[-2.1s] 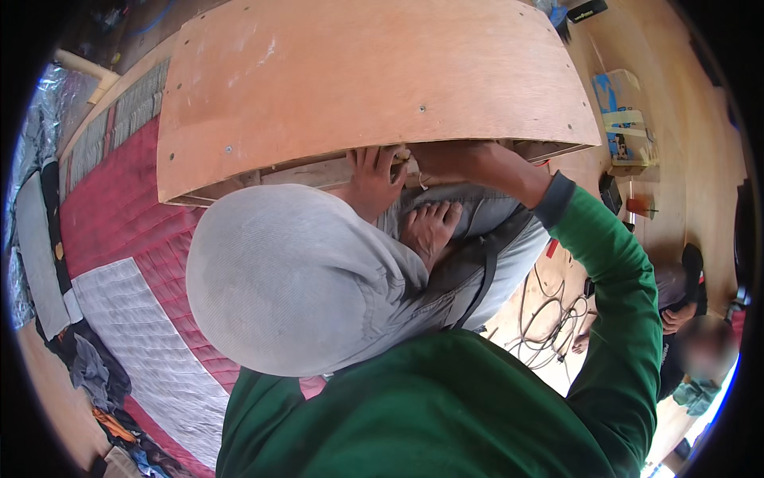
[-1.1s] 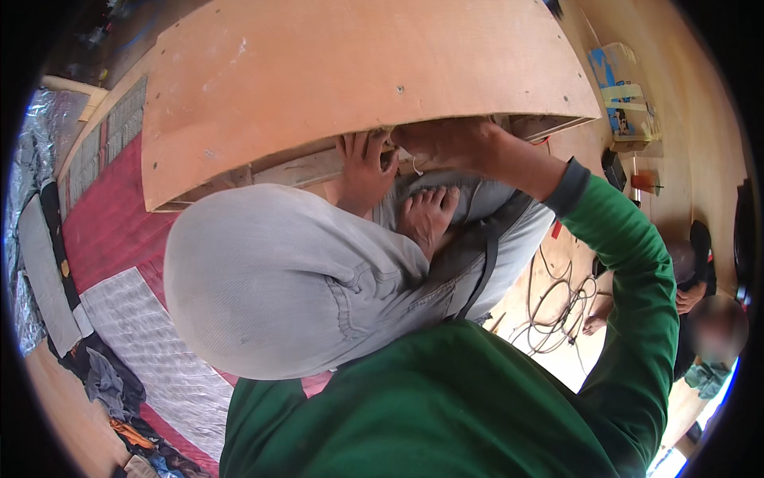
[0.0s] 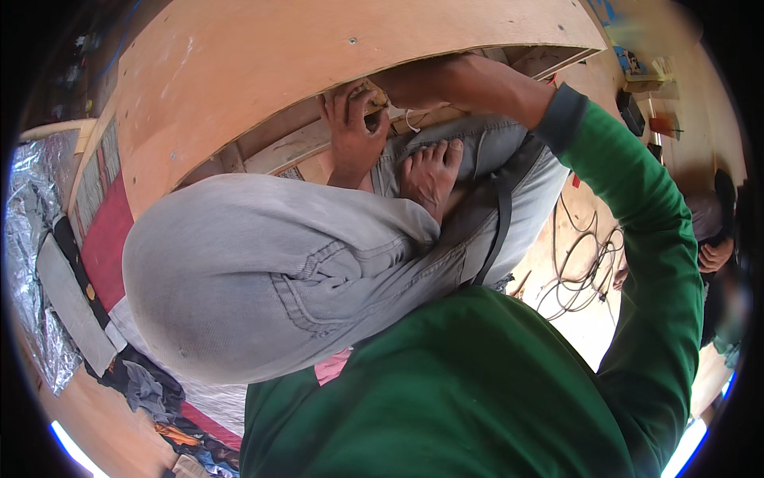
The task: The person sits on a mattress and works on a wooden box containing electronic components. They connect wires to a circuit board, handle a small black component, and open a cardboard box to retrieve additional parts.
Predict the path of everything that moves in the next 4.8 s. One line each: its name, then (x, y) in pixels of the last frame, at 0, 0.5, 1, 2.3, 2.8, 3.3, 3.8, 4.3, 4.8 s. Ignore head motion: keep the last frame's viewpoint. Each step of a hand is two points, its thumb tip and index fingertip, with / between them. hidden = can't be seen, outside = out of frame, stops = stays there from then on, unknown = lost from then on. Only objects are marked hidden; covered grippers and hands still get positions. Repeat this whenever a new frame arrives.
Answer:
yellow-handled screwdriver: hidden (440, 74) (555, 248) (594, 161) (563, 133) (562, 127) (555, 123) (568, 126) (574, 126)
left hand: (384, 114)/(371, 95) (370, 113)/(371, 104) (413, 147)/(413, 137) (408, 149)/(409, 142) (407, 147)/(405, 139) (359, 152)/(361, 143) (381, 150)/(387, 137) (414, 174)/(420, 161) (446, 176)/(455, 166)
right hand: (400, 90)/(393, 83) (450, 145)/(448, 117) (551, 251)/(562, 250) (588, 160)/(589, 159) (556, 136)/(559, 135) (554, 123)/(558, 126) (544, 122)/(551, 120) (555, 127)/(559, 129) (562, 129)/(564, 132)

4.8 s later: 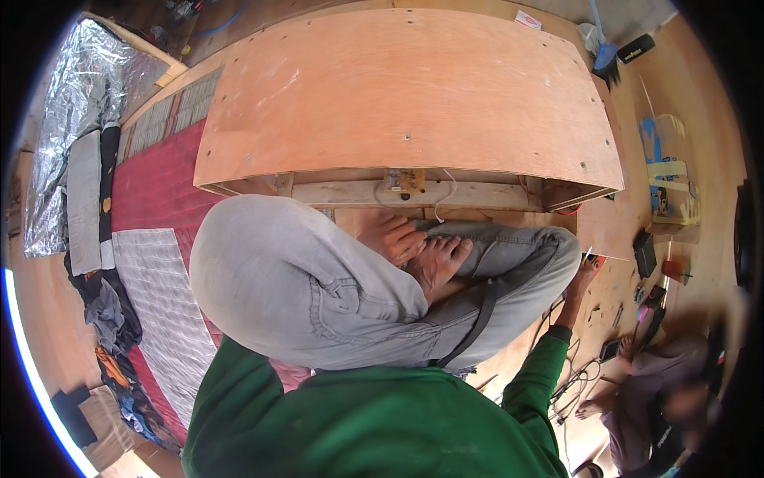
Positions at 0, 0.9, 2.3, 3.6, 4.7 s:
yellow-handled screwdriver: (587, 256) (502, 231) (400, 196) (399, 180) (402, 185)
left hand: (451, 267)/(462, 261) (396, 210)/(401, 200) (386, 200)/(382, 190) (395, 194)/(394, 190) (395, 193)/(393, 191)
right hand: (575, 256)/(577, 260) (494, 240)/(494, 226) (399, 208)/(395, 188) (430, 184)/(406, 172) (427, 174)/(411, 162)

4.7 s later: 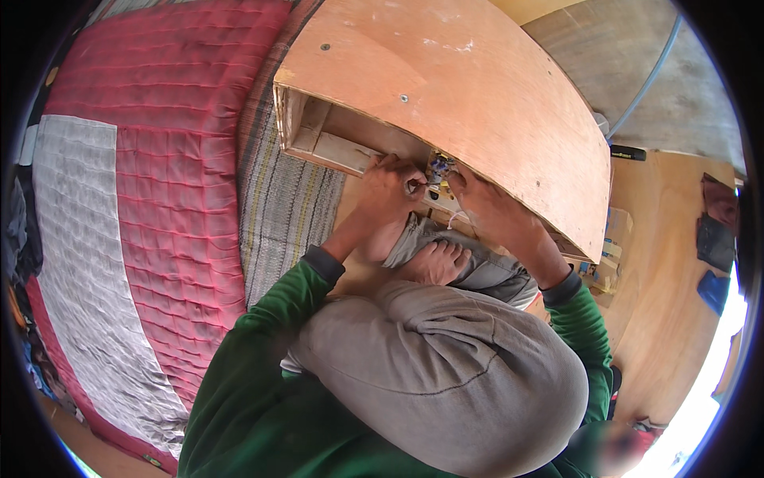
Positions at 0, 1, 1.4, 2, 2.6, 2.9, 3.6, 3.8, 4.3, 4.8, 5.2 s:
right hand: (472, 188)/(461, 170) (455, 188)/(457, 166) (458, 195)/(459, 169) (453, 191)/(463, 170) (456, 194)/(462, 177) (457, 189)/(463, 175) (458, 194)/(463, 180) (457, 187)/(459, 170) (454, 187)/(456, 172) (455, 202)/(465, 183) (456, 198)/(463, 188)

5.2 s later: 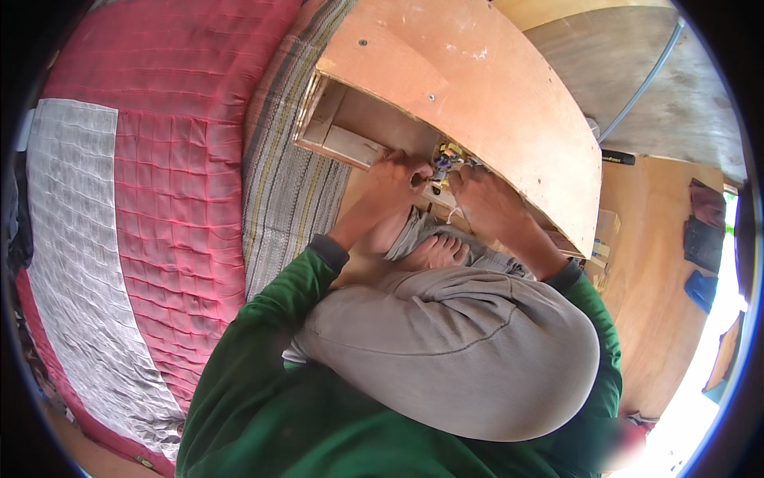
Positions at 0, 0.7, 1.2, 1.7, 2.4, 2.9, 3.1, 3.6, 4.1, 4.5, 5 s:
plywood speaker box: (460, 115) (460, 115) (460, 115) (460, 115) (460, 115) (460, 115) (460, 115) (460, 115) (460, 115) (460, 115) (469, 129)
yellow-handled screwdriver: (441, 183) (446, 186) (446, 186) (445, 184) (445, 184) (444, 186) (469, 194) (502, 291) (516, 285) (467, 338) (443, 339)
left hand: (421, 181)/(424, 174) (422, 183)/(425, 176) (421, 182)/(423, 175) (421, 183)/(422, 177) (423, 181)/(424, 177) (419, 176)/(423, 172) (420, 153)/(420, 149) (400, 116)/(401, 117) (397, 108)/(397, 109) (427, 217)/(435, 210) (445, 260)/(454, 248)
right hand: (457, 194)/(464, 185) (461, 185)/(460, 173) (452, 182)/(457, 172) (450, 176)/(457, 179) (451, 177)/(457, 169) (451, 179)/(458, 165) (468, 198)/(476, 185) (497, 295)/(493, 293) (510, 294)/(503, 290) (463, 340)/(463, 340) (436, 335)/(441, 338)

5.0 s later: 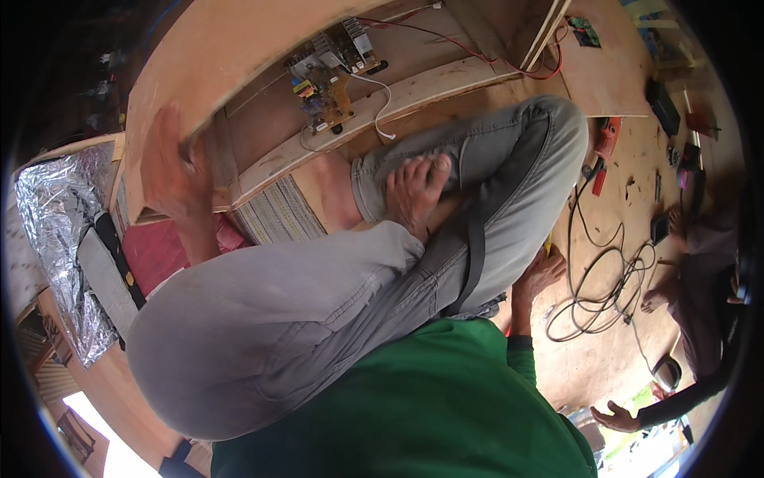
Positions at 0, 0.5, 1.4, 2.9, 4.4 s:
plywood speaker box: (310, 66) (305, 28) (278, 21) (314, 38) (314, 38)
thin grey wire: (308, 147) (308, 147) (308, 147) (319, 129) (292, 77)
left hand: (446, 173)/(443, 154) (174, 43)/(155, 28) (181, 12)/(169, 16) (225, 67)/(232, 72) (294, 92)/(305, 87)
right hand: (537, 246)/(549, 245) (536, 244)/(553, 244) (497, 153)/(505, 142) (345, 141)/(357, 134) (301, 71)/(303, 72)

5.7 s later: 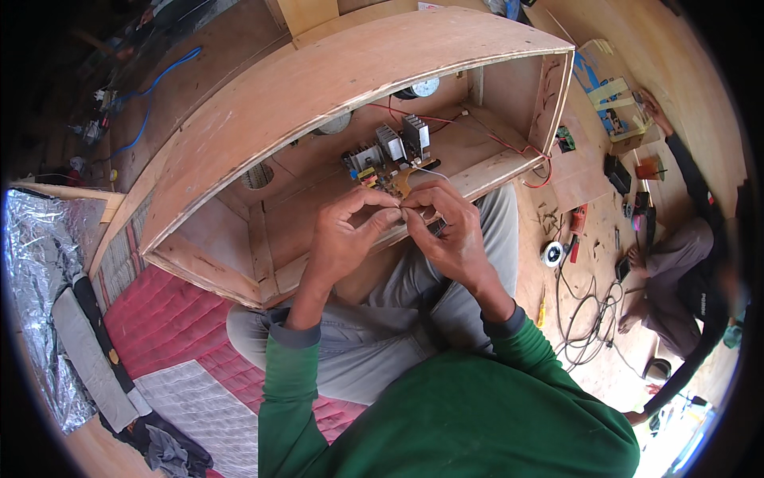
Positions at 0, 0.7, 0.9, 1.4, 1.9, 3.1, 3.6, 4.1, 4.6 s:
red lighter: (574, 251) (574, 251) (574, 251) (574, 251) (576, 250) (327, 210) stops
thin grey wire: (400, 207) (391, 206) (395, 204) (369, 200) (357, 188) (309, 217) (313, 209) stops
left hand: (392, 211)/(392, 204) (383, 205)/(383, 204) (387, 208)/(387, 206) (367, 204)/(365, 200) (351, 199)/(354, 175) (305, 217)/(309, 213) (302, 220)/(299, 213) (309, 216)/(304, 207) (308, 216)/(304, 209)
right hand: (408, 214)/(409, 206) (406, 216)/(409, 199) (404, 212)/(403, 198) (487, 234)/(488, 232) (573, 258)/(573, 258) (320, 176)/(315, 218) (332, 195)/(323, 218) (330, 207)/(325, 228) (333, 205)/(328, 229)

